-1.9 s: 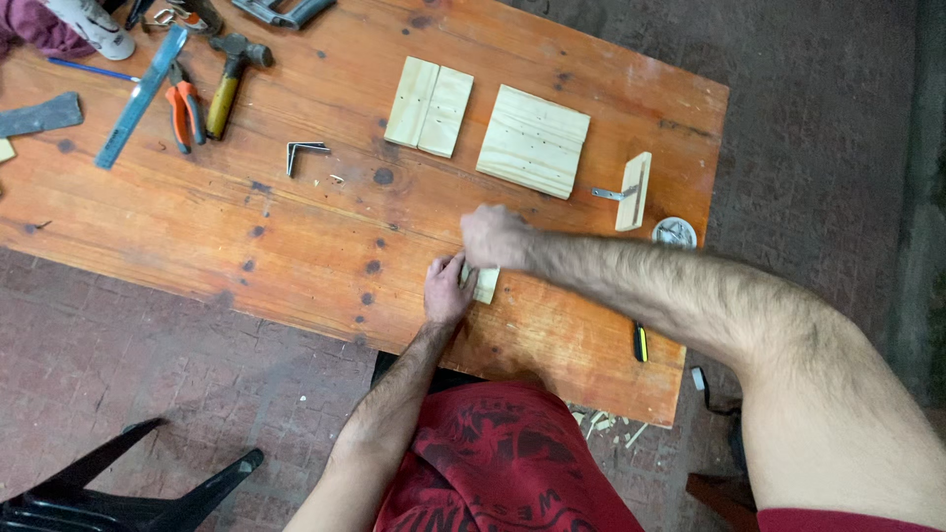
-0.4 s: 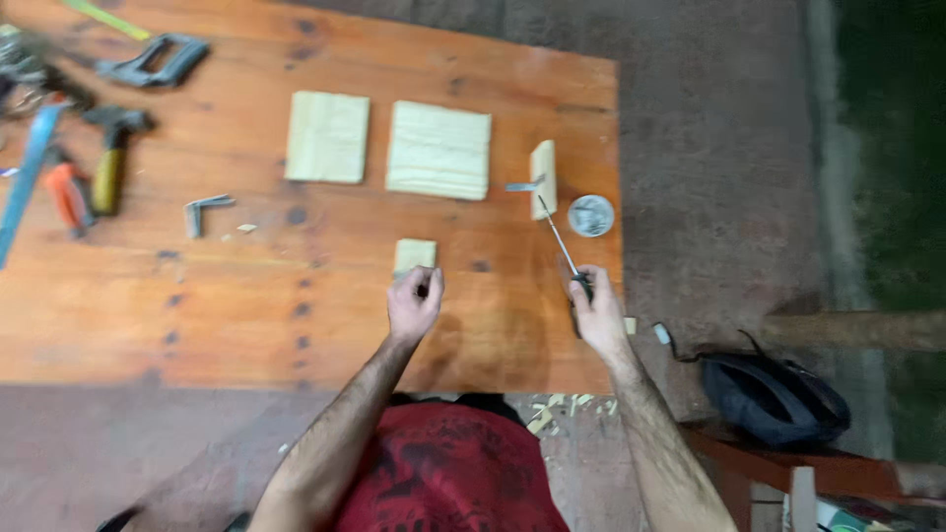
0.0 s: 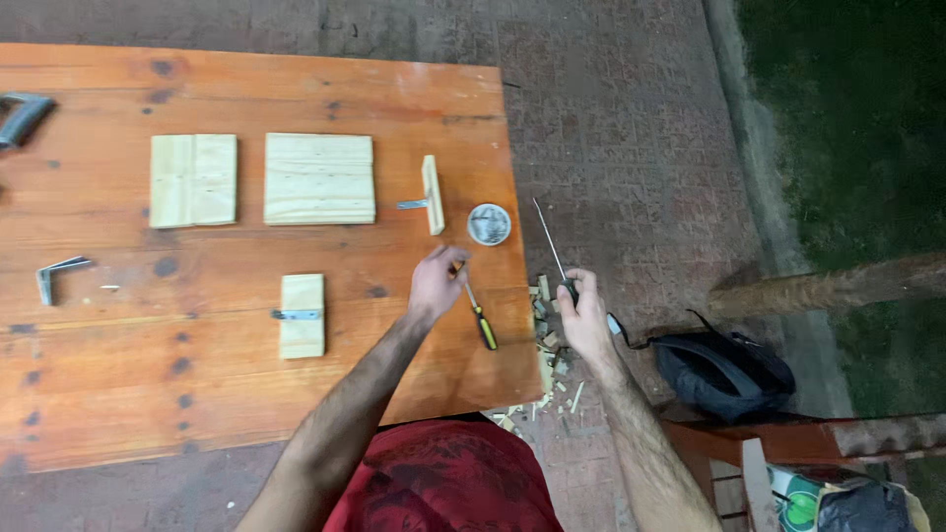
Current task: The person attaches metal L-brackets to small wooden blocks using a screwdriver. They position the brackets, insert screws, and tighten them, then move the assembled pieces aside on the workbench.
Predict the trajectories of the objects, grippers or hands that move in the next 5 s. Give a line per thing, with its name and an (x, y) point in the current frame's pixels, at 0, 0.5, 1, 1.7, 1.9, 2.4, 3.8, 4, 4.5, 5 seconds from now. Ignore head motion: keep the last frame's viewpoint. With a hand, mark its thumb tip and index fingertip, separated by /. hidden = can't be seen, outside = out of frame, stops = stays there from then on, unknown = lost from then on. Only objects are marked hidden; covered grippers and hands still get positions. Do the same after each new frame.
black-handled screwdriver: (560, 269) (604, 292) (594, 281) (483, 277) (436, 293) (385, 312) (303, 304) (307, 303) (298, 302) (296, 300)
small metal screw: hidden hidden hidden (408, 289) (348, 311) hidden (318, 306) (315, 309) hidden hidden
left hand: (467, 267)/(467, 258) (483, 232)/(488, 232) (485, 227)/(491, 229) (409, 294)/(412, 287) (348, 313)/(351, 306) (324, 316)/(322, 308) (321, 313)/(315, 300) (318, 314)/(314, 303) stops
right hand: (560, 290)/(567, 276) (609, 313)/(610, 300) (600, 302)/(601, 288) (496, 295)/(491, 281) (449, 306)/(442, 292) (400, 328)/(392, 313) (310, 302)/(324, 300) (311, 299)/(325, 299) (293, 298)/(309, 296) (309, 296)/(316, 292)

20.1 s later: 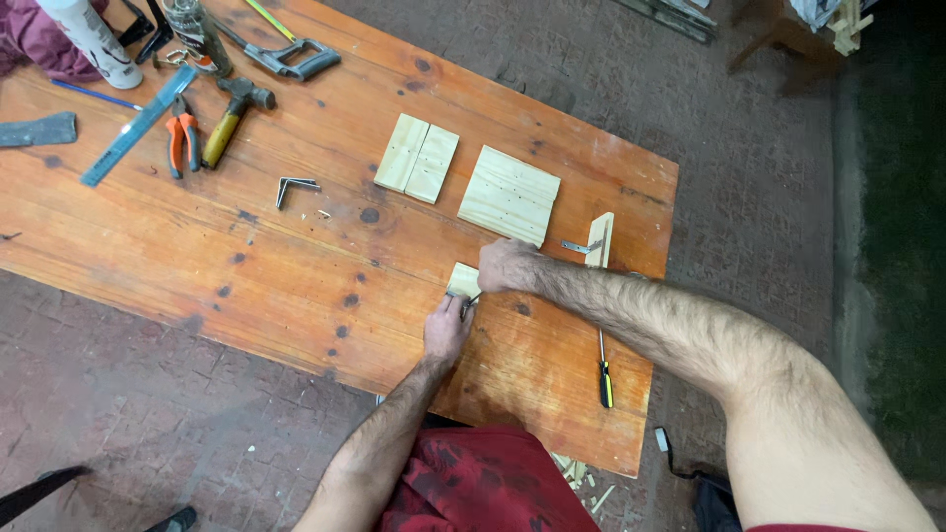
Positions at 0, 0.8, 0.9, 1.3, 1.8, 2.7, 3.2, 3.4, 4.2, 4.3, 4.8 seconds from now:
right hand: (479, 278)/(490, 276) (490, 281)/(496, 275) (490, 281)/(497, 270) (498, 284)/(502, 288) (489, 295)/(489, 287) (501, 283)/(500, 284) (495, 282)/(495, 287) (496, 283)/(498, 286) (499, 284)/(502, 277) (497, 284)/(502, 275) (491, 280)/(492, 286)

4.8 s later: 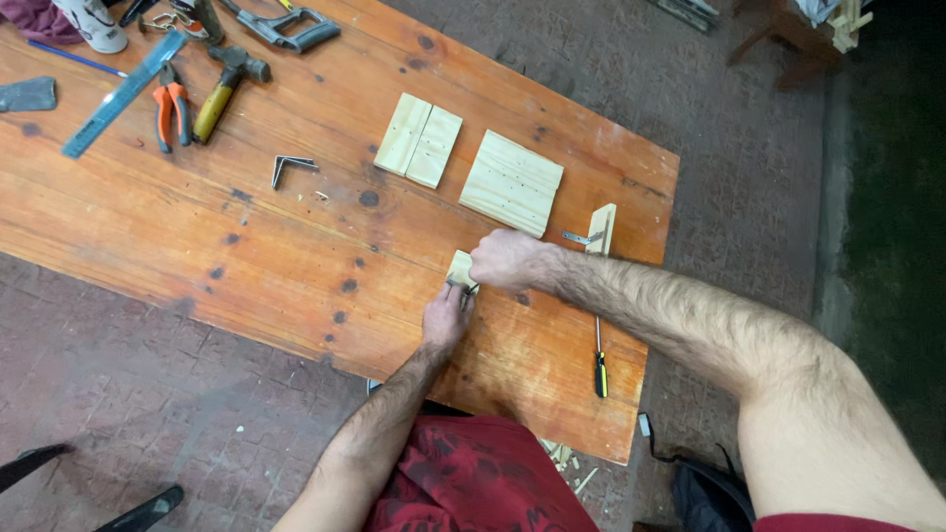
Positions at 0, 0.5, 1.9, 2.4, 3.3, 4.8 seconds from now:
left hand: (473, 296)/(467, 288) (474, 293)/(469, 288) (474, 297)/(469, 287) (474, 294)/(470, 288) (474, 292)/(470, 288) (446, 288)/(446, 282)

